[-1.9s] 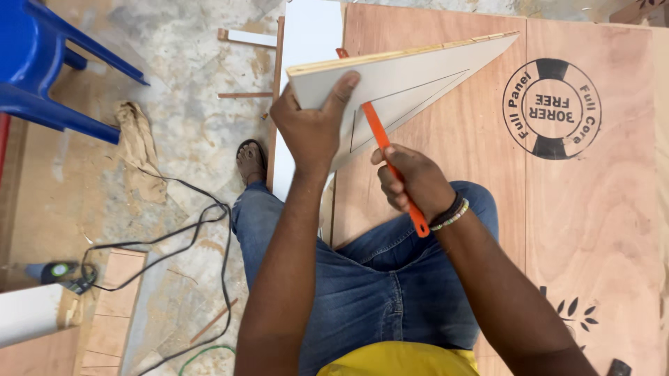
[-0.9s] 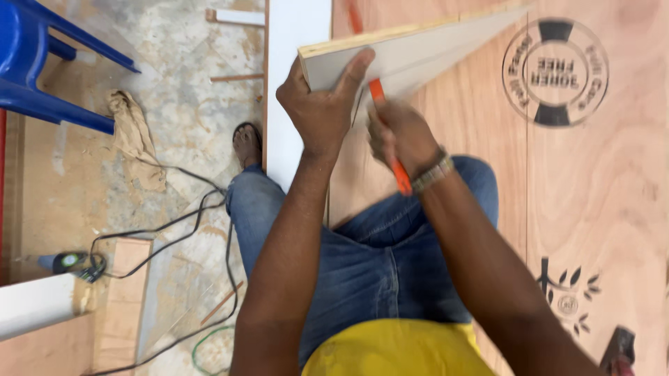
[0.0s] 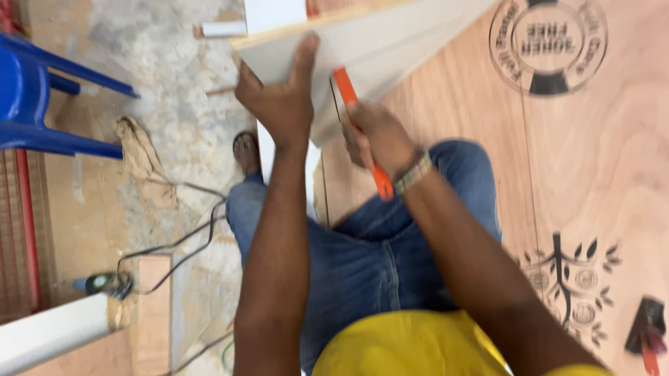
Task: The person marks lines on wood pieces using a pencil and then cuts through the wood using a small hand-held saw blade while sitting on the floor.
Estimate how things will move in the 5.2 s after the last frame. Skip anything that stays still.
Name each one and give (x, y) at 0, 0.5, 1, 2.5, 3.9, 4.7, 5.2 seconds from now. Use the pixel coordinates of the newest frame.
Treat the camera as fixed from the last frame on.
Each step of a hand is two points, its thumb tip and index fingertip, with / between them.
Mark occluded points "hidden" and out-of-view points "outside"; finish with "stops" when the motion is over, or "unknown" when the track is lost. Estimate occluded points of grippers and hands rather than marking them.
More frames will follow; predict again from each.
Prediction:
triangular plywood panel with white laminate face: (361, 57) (359, 53) (360, 60) (364, 53) (358, 50) (357, 52) (355, 39)
orange hacksaw blade: (350, 102) (351, 128) (347, 117) (396, 156) (389, 147) (381, 131) (344, 81)
left hand: (312, 40)/(282, 34) (310, 30)/(278, 30) (313, 43)/(283, 38) (299, 11)/(268, 8) (304, 17)/(275, 14) (308, 17)/(276, 13) (303, 4)/(277, 8)
right hand: (350, 116)/(356, 143) (352, 127)/(345, 144) (348, 119)/(348, 144) (404, 173)/(397, 193) (396, 157)/(389, 178) (387, 136)/(383, 159) (350, 92)/(343, 108)

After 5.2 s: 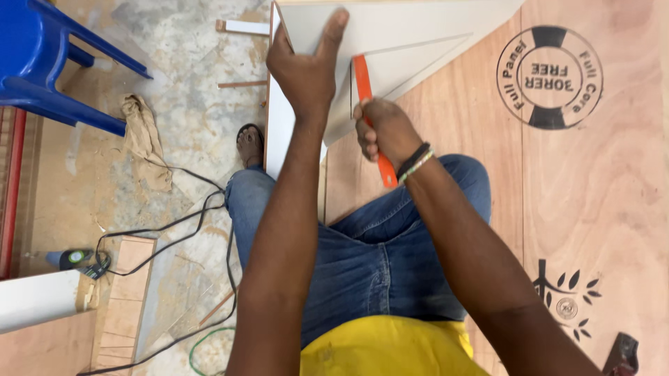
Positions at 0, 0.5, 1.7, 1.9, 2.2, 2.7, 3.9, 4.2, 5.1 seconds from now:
triangular plywood panel with white laminate face: (382, 54) (382, 58) (394, 66) (397, 68) (399, 64) (396, 66) (398, 67) (401, 68) (391, 60)
orange hacksaw blade: (365, 92) (363, 72) (377, 113) (376, 94) (377, 91) (426, 184) (396, 153) (378, 118) (383, 112)
left hand: (340, 16)/(314, 16) (349, 25)/(326, 25) (359, 20)/(326, 17) (367, 36)/(336, 30) (363, 31)/(332, 27) (343, 12)/(307, 15) (345, 26)/(301, 21) (351, 30)/(314, 26) (344, 20)/(308, 23)
right hand: (369, 103)/(360, 117) (368, 81)/(362, 91) (378, 114)/(370, 126) (376, 107)/(370, 122) (378, 107)/(372, 121) (435, 193)/(433, 214) (408, 162)/(401, 176) (387, 120)/(380, 131) (388, 105)/(388, 116)

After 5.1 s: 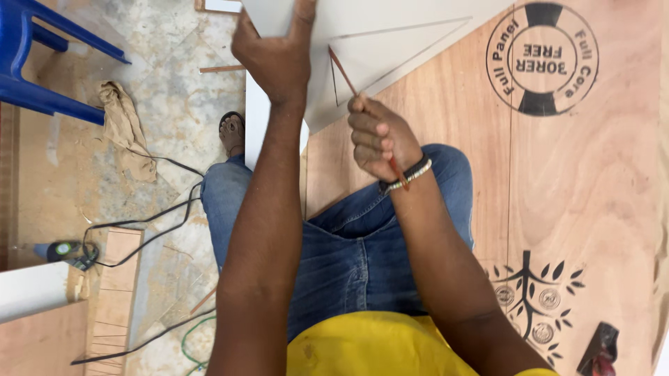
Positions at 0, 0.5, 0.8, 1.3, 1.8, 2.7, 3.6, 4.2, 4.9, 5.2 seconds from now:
triangular plywood panel with white laminate face: (366, 42) (367, 47) (366, 47) (368, 26) (367, 17) (381, 35) (377, 31) (371, 31) (375, 30) (366, 30)
orange hacksaw blade: (359, 99) (338, 76) (349, 87) (354, 72) (332, 52) (343, 65) (354, 72) (345, 67) (331, 121) (376, 159)
left hand: outside/(275, 2) outside/(285, 1) outside outside outside outside outside outside outside outside
right hand: (365, 90)/(363, 103) (349, 79)/(347, 87) (355, 92)/(353, 98) (361, 80)/(361, 88) (338, 48)/(336, 59) (349, 73)/(351, 83) (358, 73)/(358, 86) (348, 58)/(347, 67) (343, 117)/(338, 129) (396, 161)/(391, 175)

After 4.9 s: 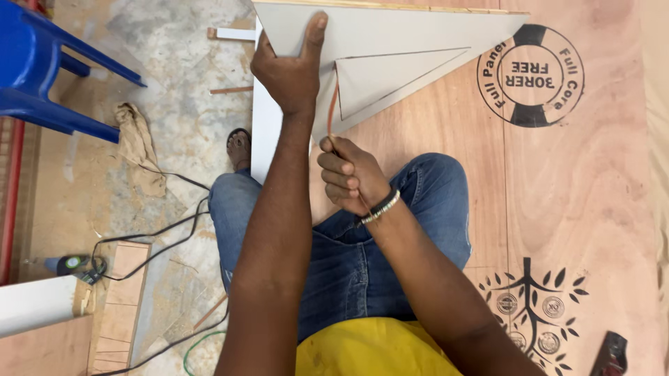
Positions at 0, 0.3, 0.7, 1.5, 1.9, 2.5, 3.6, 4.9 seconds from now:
triangular plywood panel with white laminate face: (371, 63) (363, 63) (367, 62) (374, 59) (374, 55) (361, 58) stops
orange hacksaw blade: (332, 141) (374, 174) (387, 155) (358, 91) (354, 85) (372, 156) (374, 162) (374, 162)
left hand: (324, 20)/(291, 19) (312, 11)/(282, 12) (321, 22)/(290, 20) (332, 30)/(301, 26) (331, 23)/(299, 19) (315, 9)/(287, 10) stops
right hand: (344, 138)/(339, 148) (393, 176)/(388, 188) (391, 154)/(383, 170) (359, 97)/(357, 120) (359, 102)/(356, 122) (380, 159)/(374, 176) (382, 164)/(379, 180) (383, 163)/(381, 180)

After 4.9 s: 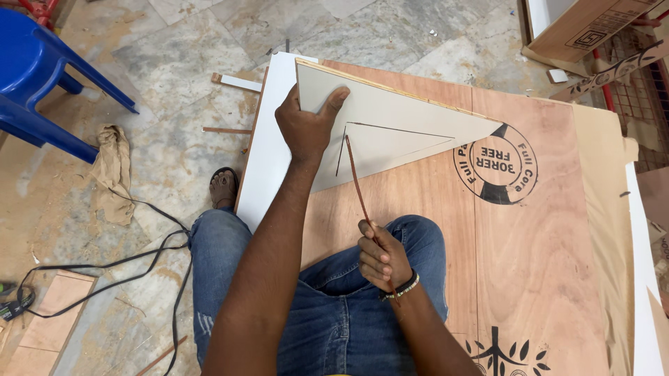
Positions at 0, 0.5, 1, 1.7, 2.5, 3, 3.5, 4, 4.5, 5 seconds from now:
triangular plywood panel with white laminate face: (374, 129) (374, 129) (376, 129) (375, 129) (382, 133) (384, 141) (381, 145) (404, 207) (396, 246) (400, 216)
orange hacksaw blade: (368, 219) (371, 218) (370, 216) (369, 217) (368, 182) (419, 249) (462, 293) (458, 307) stops
left hand: (349, 92)/(323, 89) (350, 92)/(324, 89) (351, 92)/(324, 90) (352, 94)/(325, 92) (357, 100)/(330, 97) (352, 100)/(324, 95) (328, 131)/(320, 136) (344, 234)/(344, 221) (352, 342)/(362, 304) (342, 259)/(337, 258)
right hand: (375, 222)/(373, 236) (379, 221)/(378, 236) (378, 221)/(378, 236) (377, 221)/(376, 236) (370, 174)/(368, 187) (423, 261)/(424, 274) (448, 290)/(448, 296) (497, 231)/(471, 227) (459, 225)/(450, 223) (474, 223)/(460, 209)

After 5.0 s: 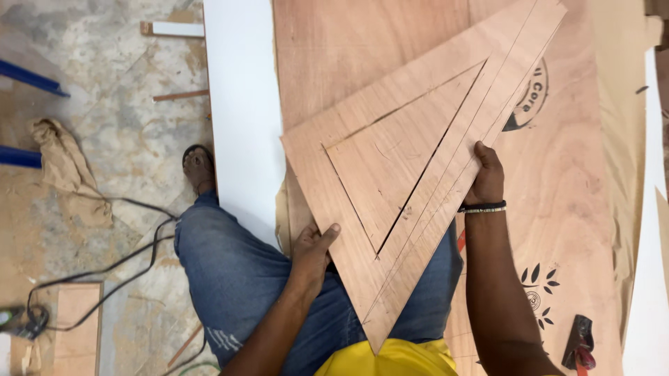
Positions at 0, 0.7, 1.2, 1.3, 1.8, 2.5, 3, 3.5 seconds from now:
triangular plywood panel with white laminate face: (395, 157) (446, 85) (437, 102) (416, 103) (351, 86) (345, 161) (377, 106) (321, 57)
left hand: (341, 224)/(336, 218) (328, 147)/(320, 121) (311, 164)/(303, 143) (299, 162)/(291, 148) (290, 161)/(266, 129) (274, 250)/(299, 226) (278, 195)/(267, 179) (268, 83)/outside
right hand: (479, 145)/(461, 129) (579, 117)/(559, 79) (535, 145)/(520, 104) (516, 139)/(498, 107) (392, 114)/(356, 116) (449, 127)/(425, 101) (479, 119)/(462, 66) (412, 90)/(379, 20)

